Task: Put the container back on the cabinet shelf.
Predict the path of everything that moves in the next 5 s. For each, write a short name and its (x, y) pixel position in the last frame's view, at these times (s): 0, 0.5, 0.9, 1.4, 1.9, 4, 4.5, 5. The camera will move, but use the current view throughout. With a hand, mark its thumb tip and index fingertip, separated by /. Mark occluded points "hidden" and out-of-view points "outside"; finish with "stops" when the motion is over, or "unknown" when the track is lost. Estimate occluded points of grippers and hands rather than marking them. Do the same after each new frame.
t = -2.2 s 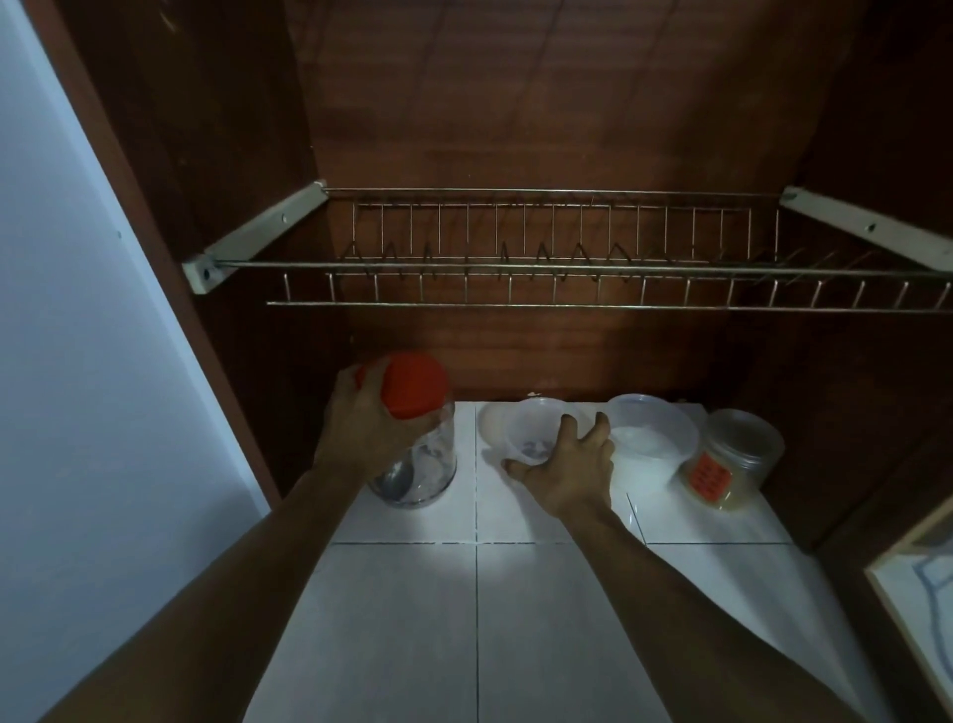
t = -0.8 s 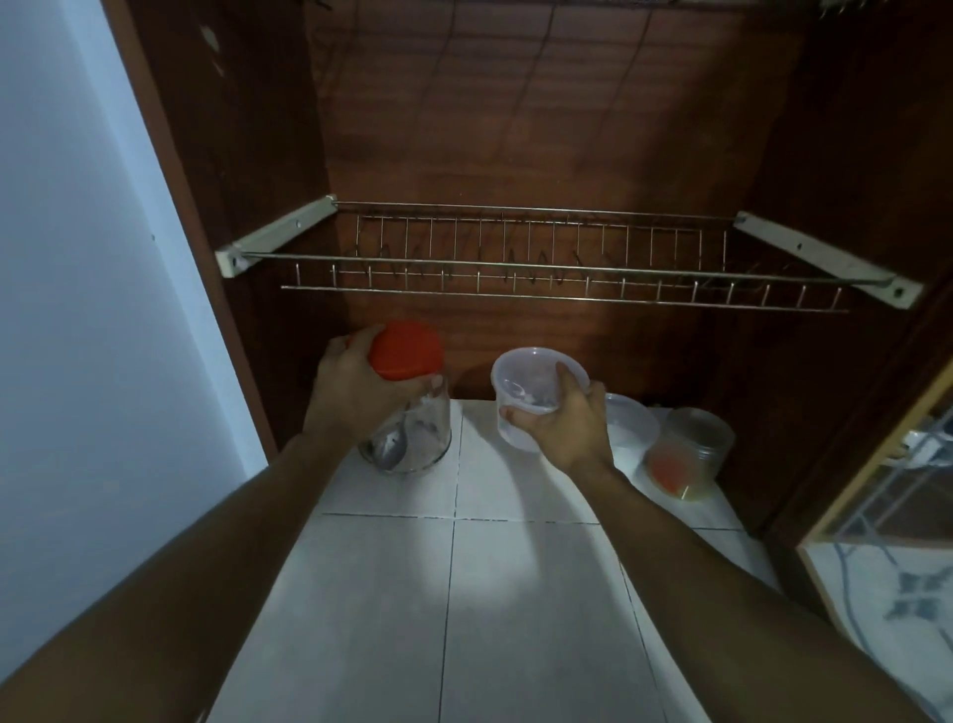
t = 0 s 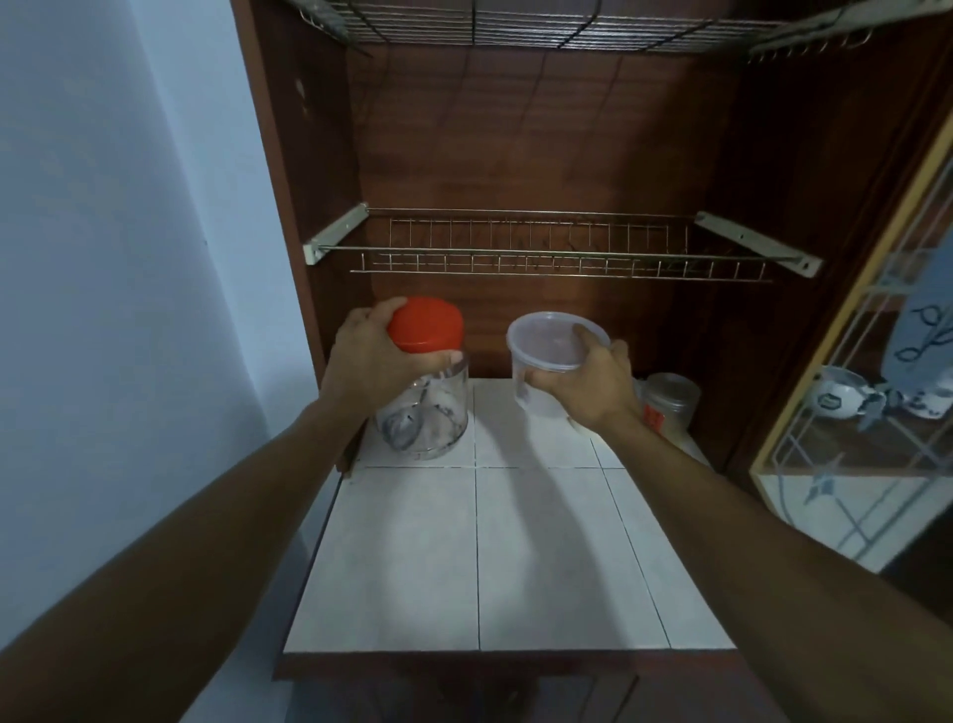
large clear jar with red lid: (423, 380) (472, 448) (537, 536) outside outside outside outside outside
nearly empty clear plastic tub: (554, 362) (615, 403) (718, 466) outside outside outside outside outside
left hand: (458, 357)/(404, 297) (518, 417)/(432, 332) (626, 498)/(481, 357) outside/(656, 479) outside outside unknown
right hand: (522, 369)/(572, 325) (581, 417)/(631, 359) (690, 488)/(735, 394) outside outside outside outside outside

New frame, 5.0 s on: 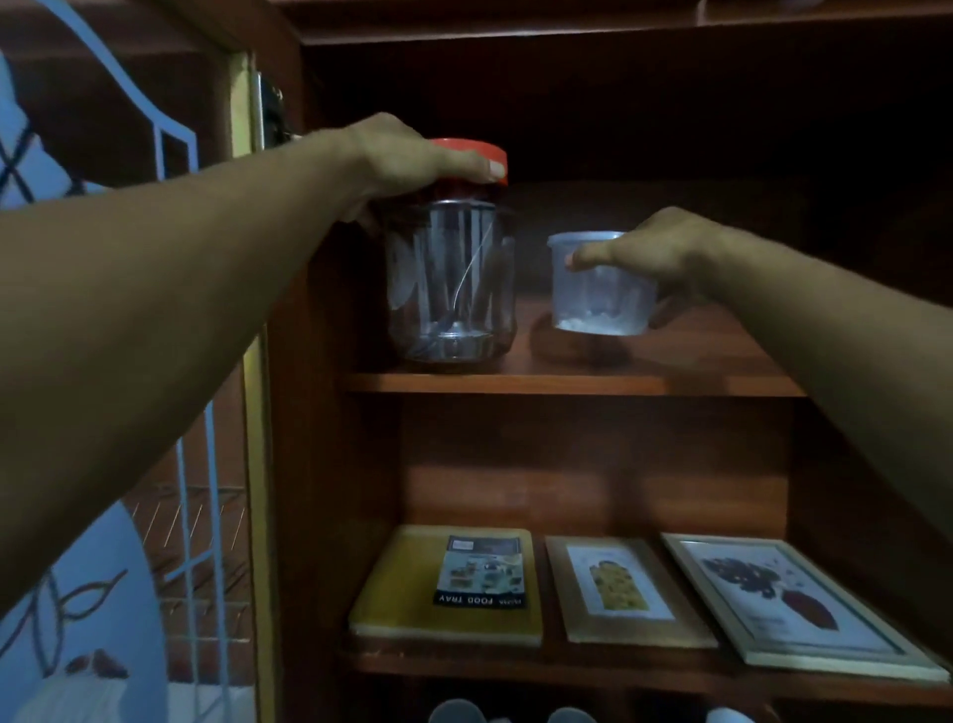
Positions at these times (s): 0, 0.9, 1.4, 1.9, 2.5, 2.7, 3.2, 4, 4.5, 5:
large clear jar with red lid: (453, 256) (455, 288) (453, 292) (450, 289) stops
nearly empty clear plastic tub: (602, 283) (565, 320) stops
left hand: (516, 169)/(436, 164) (497, 224)/(438, 220) (496, 229)/(434, 229) (496, 230)/(432, 219) (456, 290)/(406, 254) (466, 337)/(419, 288) (537, 497)/(497, 374) outside/(492, 678) unknown
right hand: (562, 267)/(605, 272) (527, 310)/(574, 310) (529, 315)/(577, 317) (525, 301)/(590, 298) (528, 344)/(584, 300) (533, 388)/(583, 319) (573, 529)/(618, 392) outside/(620, 681) unknown

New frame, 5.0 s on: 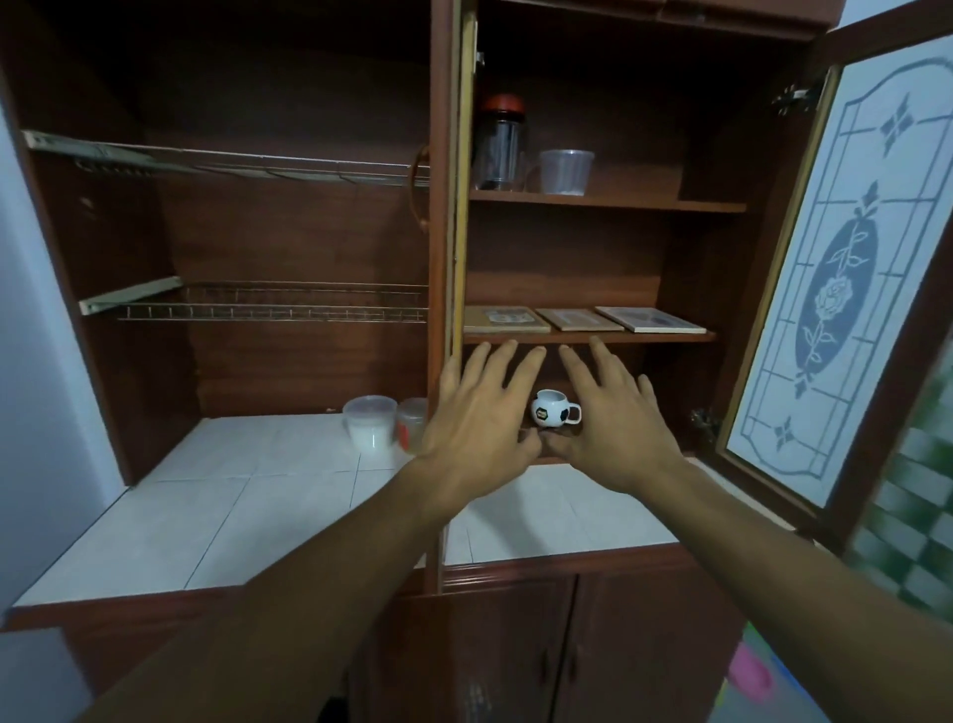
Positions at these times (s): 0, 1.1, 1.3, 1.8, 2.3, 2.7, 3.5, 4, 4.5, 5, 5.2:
plastic tub of white powder: (371, 423) (371, 423) (371, 423) (371, 423) (371, 423) (371, 423) (365, 409) (365, 409) (361, 408) (326, 386) (311, 383)
small jar with orange label: (412, 425) (412, 425) (412, 425) (412, 425) (412, 425) (412, 425) (413, 423) (411, 421) (412, 420) (396, 403) (387, 400)
left hand: (537, 420)/(536, 338) (245, 460)/(241, 375) (271, 450)/(266, 377) (306, 430)/(301, 376) (329, 418)/(329, 375) (364, 417)/(362, 383) (378, 431)/(369, 402) (379, 430)/(367, 402) (375, 429)/(360, 400) (344, 403)/(327, 371) (332, 400)/(314, 367)
right hand: (534, 426)/(567, 340) (262, 474)/(308, 378) (287, 460)/(328, 380) (319, 445)/(352, 390) (342, 423)/(376, 385) (370, 422)/(407, 394) (386, 424)/(424, 400) (387, 422)/(423, 399) (393, 419)/(422, 396) (377, 404)/(407, 375) (370, 404)/(395, 371)

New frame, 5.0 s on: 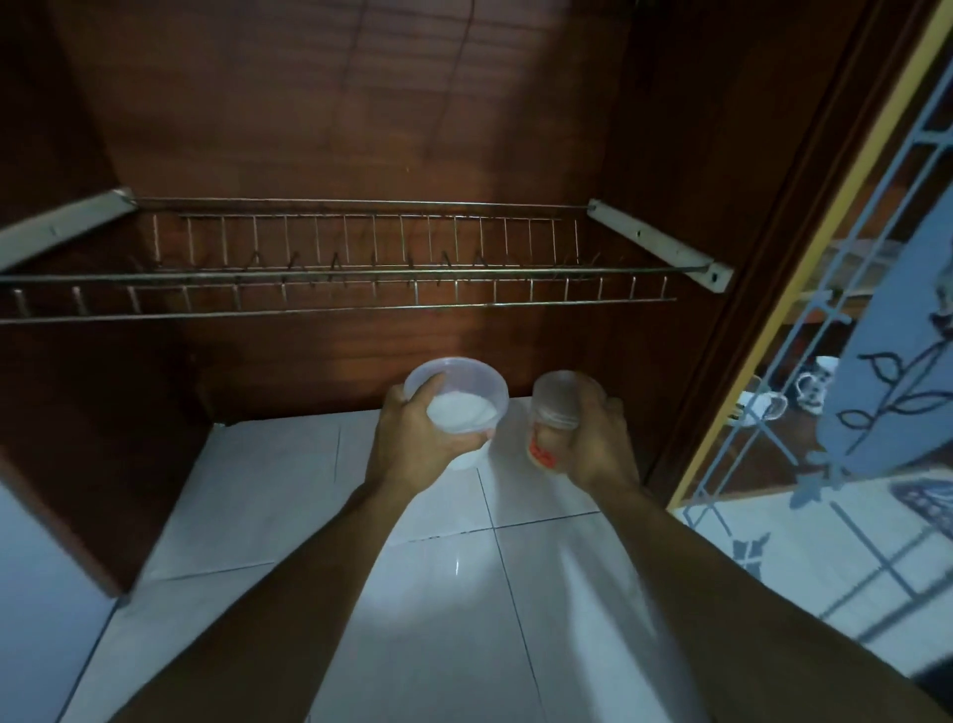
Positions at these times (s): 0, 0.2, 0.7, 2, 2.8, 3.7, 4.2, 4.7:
plastic tub of white powder: (457, 408) (442, 410) (418, 444) outside hidden outside outside outside
small jar with orange label: (560, 420) (556, 422) (560, 452) outside outside outside outside outside
left hand: (488, 436)/(440, 370) (478, 439)/(425, 368) (456, 473)/(392, 383) unknown
right hand: (536, 428)/(576, 373) (536, 437)/(569, 373) (530, 472)/(580, 386) outside unknown

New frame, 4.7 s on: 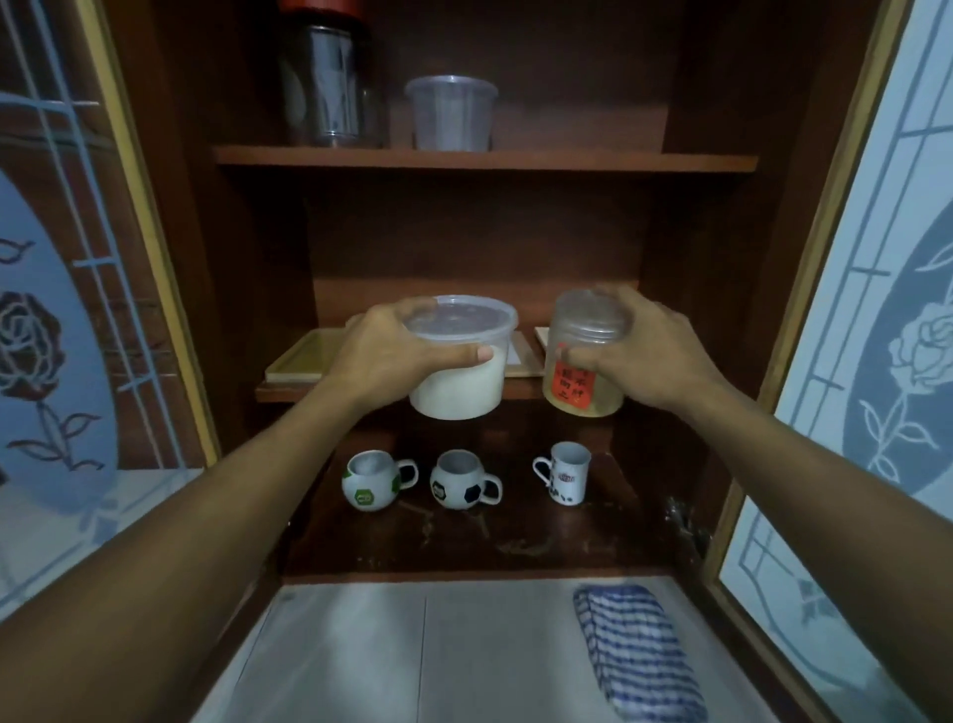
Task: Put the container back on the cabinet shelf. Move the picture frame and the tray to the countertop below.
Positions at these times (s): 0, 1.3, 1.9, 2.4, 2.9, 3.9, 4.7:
plastic tub of white powder: (460, 356) (568, 67) (572, 91) (565, 119) (565, 126) (562, 117) (562, 117)
small jar with orange label: (587, 353) (684, 80) (661, 111) (656, 122) (652, 127) (652, 117) (652, 117)
left hand: (495, 347)/(444, 298) (622, 33)/(545, 39) (638, 57)/(556, 77) (611, 85)/(543, 95) (624, 97)/(544, 106) (585, 93)/(556, 53) (545, 282)/(541, 220)
right hand: (559, 350)/(589, 287) (642, 63)/(681, 51) (621, 96)/(669, 75) (615, 108)/(660, 93) (616, 117)/(683, 71) (599, 121)/(633, 32) (570, 289)/(593, 213)

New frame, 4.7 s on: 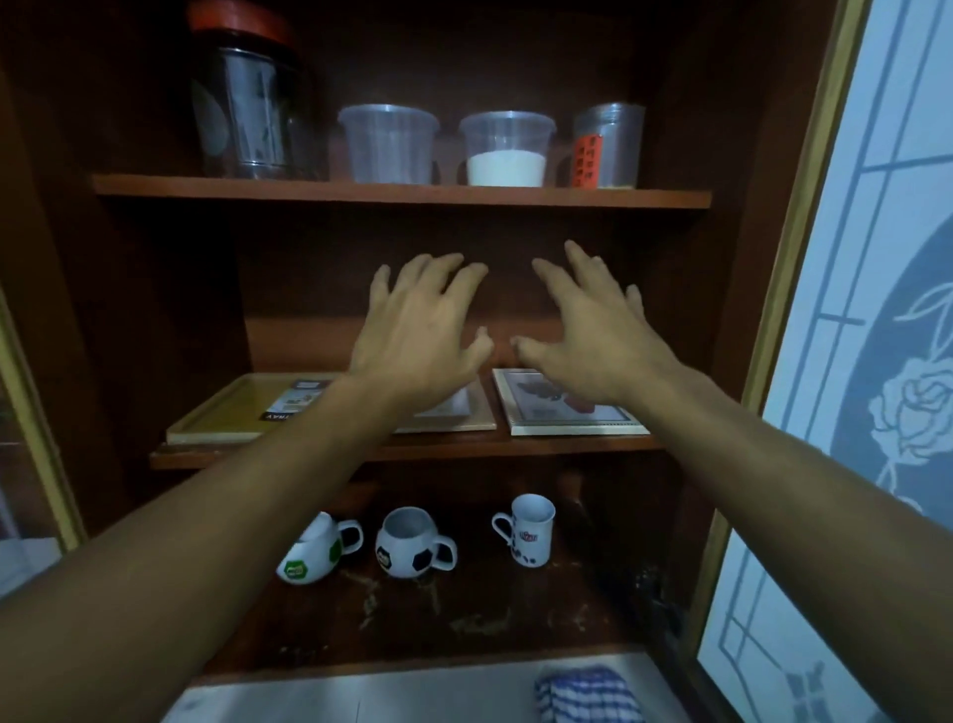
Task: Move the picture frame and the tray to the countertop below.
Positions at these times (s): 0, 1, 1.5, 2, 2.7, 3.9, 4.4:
wooden frame with yellow picture: (454, 405) (454, 405) (454, 405) (432, 419) (430, 420) (423, 401) (401, 420)
left hand: (485, 329)/(479, 260) (446, 401)/(425, 410) (441, 409)/(422, 420) (428, 419)/(408, 422) (409, 420)/(348, 408) (382, 394)/(377, 383) (354, 422)/(362, 415)
right hand: (512, 338)/(538, 253) (566, 385)/(592, 388) (575, 404)/(597, 419) (572, 413)/(615, 429) (572, 414)/(628, 414) (624, 402)/(612, 417) (635, 412)/(618, 422)

